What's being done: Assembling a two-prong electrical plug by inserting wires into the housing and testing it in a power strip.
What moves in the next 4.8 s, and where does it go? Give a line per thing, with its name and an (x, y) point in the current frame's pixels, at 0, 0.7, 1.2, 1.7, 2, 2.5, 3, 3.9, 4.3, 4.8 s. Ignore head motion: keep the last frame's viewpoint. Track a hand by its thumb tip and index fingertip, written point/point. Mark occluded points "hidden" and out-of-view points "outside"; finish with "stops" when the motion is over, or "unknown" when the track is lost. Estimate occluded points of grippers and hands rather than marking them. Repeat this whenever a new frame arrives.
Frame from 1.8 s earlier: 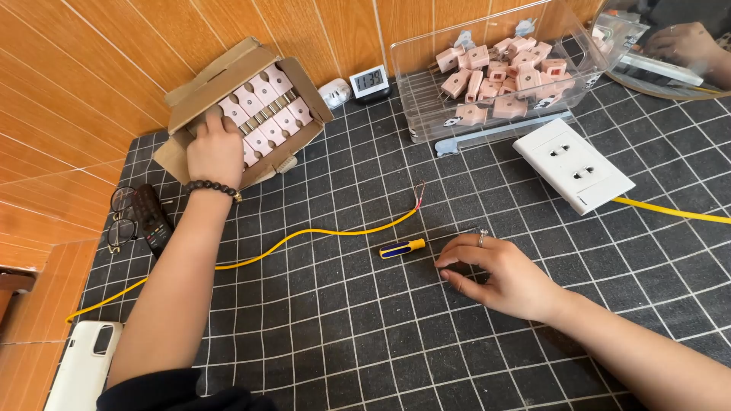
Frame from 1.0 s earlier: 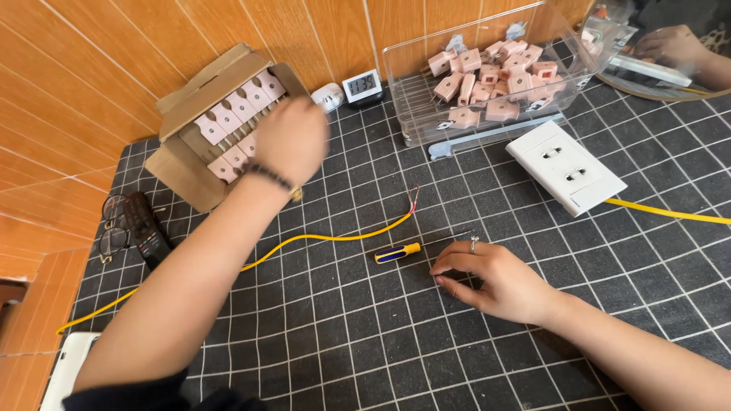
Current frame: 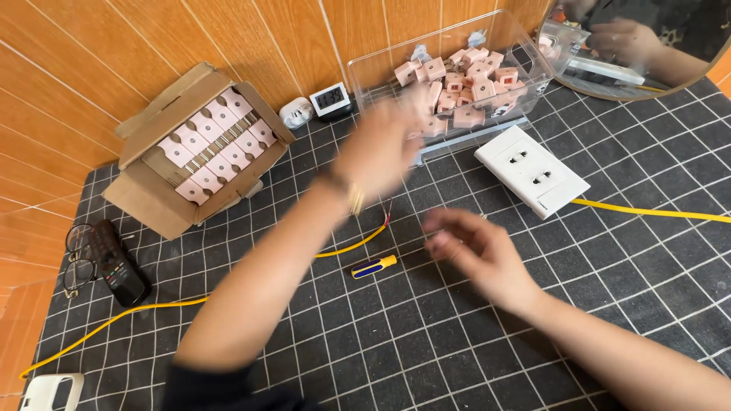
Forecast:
pink plug housing (main half): (416, 103) (460, 218) (448, 204) (440, 209) (451, 212) (443, 214) (436, 215) (444, 217) (440, 218) (437, 219)
yellow and blue screwdriver: (387, 261) (367, 234) (370, 246) (375, 255) (377, 257) (378, 255) (376, 257) (375, 257) (371, 250) (368, 252)
left hand: (421, 138)/(421, 129) (364, 240)/(374, 224) (372, 260)/(370, 252) (374, 265)/(375, 245) (375, 266)/(376, 248) (373, 264)/(378, 247) (372, 271)/(374, 248) (357, 254)/(378, 252) (359, 251)/(373, 238) (354, 249)/(368, 241)
right hand: (436, 241)/(427, 218) (466, 196)/(441, 202) (467, 200)/(435, 189) (458, 209)/(430, 193) (445, 222)/(432, 207) (462, 204)/(426, 204) (450, 214)/(425, 213) (446, 228)/(441, 194) (443, 228)/(437, 201) (438, 231)/(434, 201)

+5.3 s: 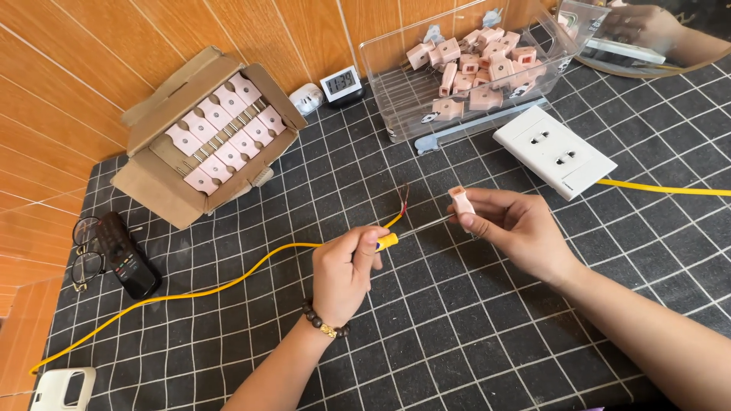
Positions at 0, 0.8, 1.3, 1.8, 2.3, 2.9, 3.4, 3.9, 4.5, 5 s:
left hand: (371, 233)/(386, 233) (383, 238)/(389, 221) (396, 251)/(409, 240) (382, 247)/(390, 230) (370, 231)/(387, 229) (387, 236)/(392, 214) (383, 235)/(397, 229) (397, 239)/(398, 222) (384, 231)/(395, 221) (383, 232)/(393, 228)
right hand: (457, 220)/(453, 190) (474, 194)/(453, 179) (486, 195)/(453, 181) (473, 217)/(455, 188) (459, 214)/(450, 185) stops

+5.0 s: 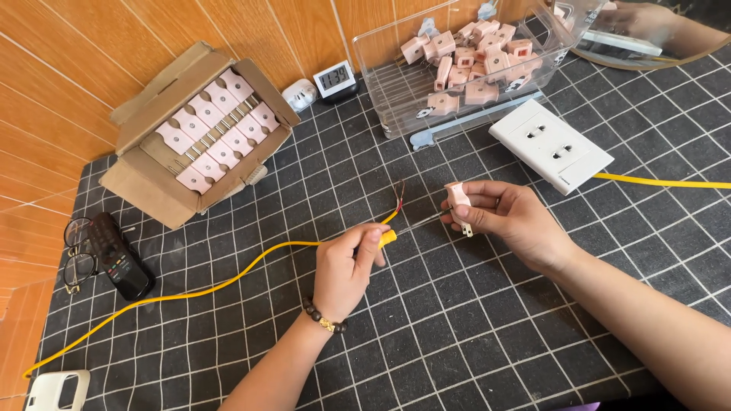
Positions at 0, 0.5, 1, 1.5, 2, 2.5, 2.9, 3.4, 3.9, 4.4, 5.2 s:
pink plug housing (main half): (459, 199) (460, 200) (459, 200) (455, 201) (454, 196) (476, 181) (472, 187) stops
pink plug housing (ribbed cover half): hidden hidden hidden (463, 198) (480, 196) (486, 249) (486, 249) (481, 247) (486, 193) (480, 212) (503, 202)
right hand: (454, 211)/(447, 191) (454, 210)/(449, 191) (453, 211)/(448, 191) (453, 214)/(451, 189) (456, 206)/(469, 188) (466, 199)/(485, 172) (472, 200)/(475, 175) (486, 267)/(475, 244) (486, 182)/(476, 191) (484, 205)/(477, 210) (498, 197)/(487, 185)

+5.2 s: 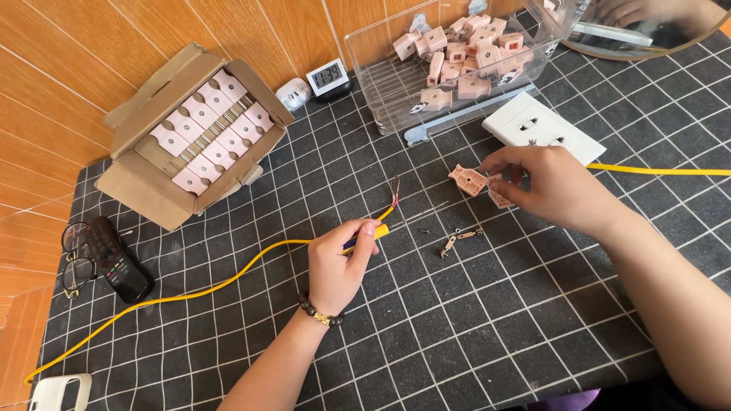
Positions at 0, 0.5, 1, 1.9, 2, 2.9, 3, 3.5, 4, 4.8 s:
pink plug housing (ribbed cover half): (499, 192) (506, 190) (509, 192) (466, 177) (468, 176) (470, 170) stops
metal plug prong: (467, 234) (467, 234) (467, 234) (467, 234) (467, 234) (463, 234) (460, 230) (462, 195) stops
left hand: (370, 228)/(381, 227) (369, 228)/(382, 227) (371, 229)/(381, 227) (374, 226)/(382, 224) (374, 225)/(382, 223) (371, 225)/(381, 222) (372, 224)/(382, 222) (381, 231)/(387, 214) (385, 235)/(396, 224) (370, 227)/(386, 225)
right hand: (494, 187)/(483, 175) (493, 215)/(496, 186) (502, 215)/(493, 184) (469, 194)/(472, 152) (474, 193)/(477, 153) (472, 244)/(471, 230) (466, 234)/(465, 226) (466, 203)/(450, 195) (469, 192)/(460, 190) (459, 198)/(456, 192)

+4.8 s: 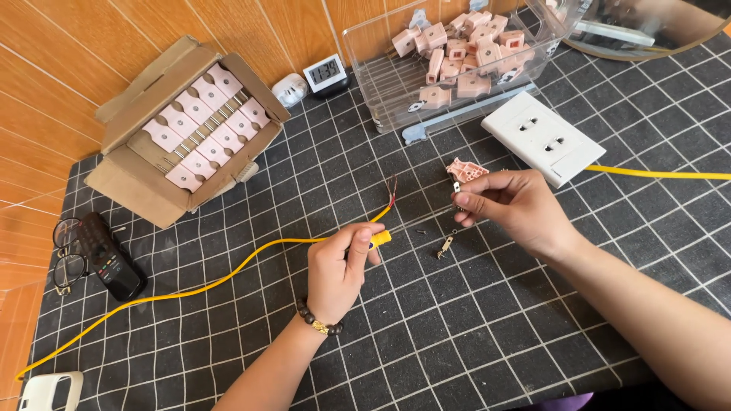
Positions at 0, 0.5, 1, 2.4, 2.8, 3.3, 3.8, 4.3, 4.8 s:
yellow and blue screwdriver: (380, 237) (381, 233) (385, 228) (367, 233) (368, 237) (363, 236) (360, 233) (361, 234) (365, 225)
metal plug prong: (458, 195) (461, 191) (462, 188) (447, 216) (443, 211) stops
metal plug prong: (445, 245) (445, 245) (445, 245) (445, 245) (442, 253) (440, 219) (411, 244) (421, 255) (458, 196)
left hand: (365, 230)/(381, 227) (383, 233)/(384, 212) (381, 232)/(388, 218) (352, 221)/(366, 224) (354, 223)/(370, 226) (346, 221)/(364, 226) (343, 219)/(361, 226) (346, 221)/(364, 226) (368, 227)/(368, 210)
right hand: (456, 201)/(453, 195) (460, 197)/(455, 193) (461, 192)/(458, 189) (453, 228)/(446, 222) (449, 251)/(447, 246) (451, 227)/(441, 221) (439, 244)/(429, 237) (433, 256)/(430, 251) (457, 203)/(448, 197)

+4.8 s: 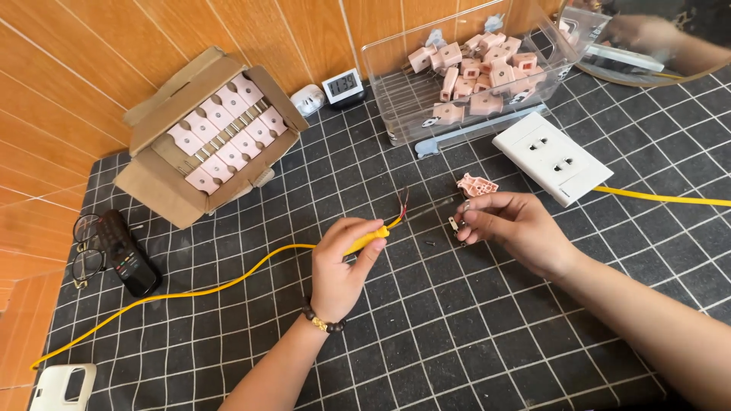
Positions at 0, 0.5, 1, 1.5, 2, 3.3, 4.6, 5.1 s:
yellow and blue screwdriver: (378, 234) (394, 242) (397, 245) (393, 248) (397, 244) (424, 278) stops
yellow cable with stripped ends: (243, 277) (243, 277) (243, 277) (243, 277) (243, 277) (243, 277) (258, 285) (257, 284)
metal plug prong: (467, 210) (473, 216) (468, 223) (468, 219) (472, 215) (478, 204) (462, 233) (462, 237)
left hand: (381, 237)/(382, 220) (396, 247)/(401, 231) (389, 247)/(400, 236) (383, 241)/(394, 238) (394, 247)/(402, 229) (428, 280)/(430, 271) (417, 266)/(438, 251) (419, 269)/(437, 258)
right hand: (467, 217)/(458, 211) (474, 218)/(465, 215) (470, 223)/(467, 218) (470, 220)/(467, 214) (474, 216)/(470, 209) (479, 204)/(476, 200) (465, 234)/(458, 233) (467, 240)/(458, 238)

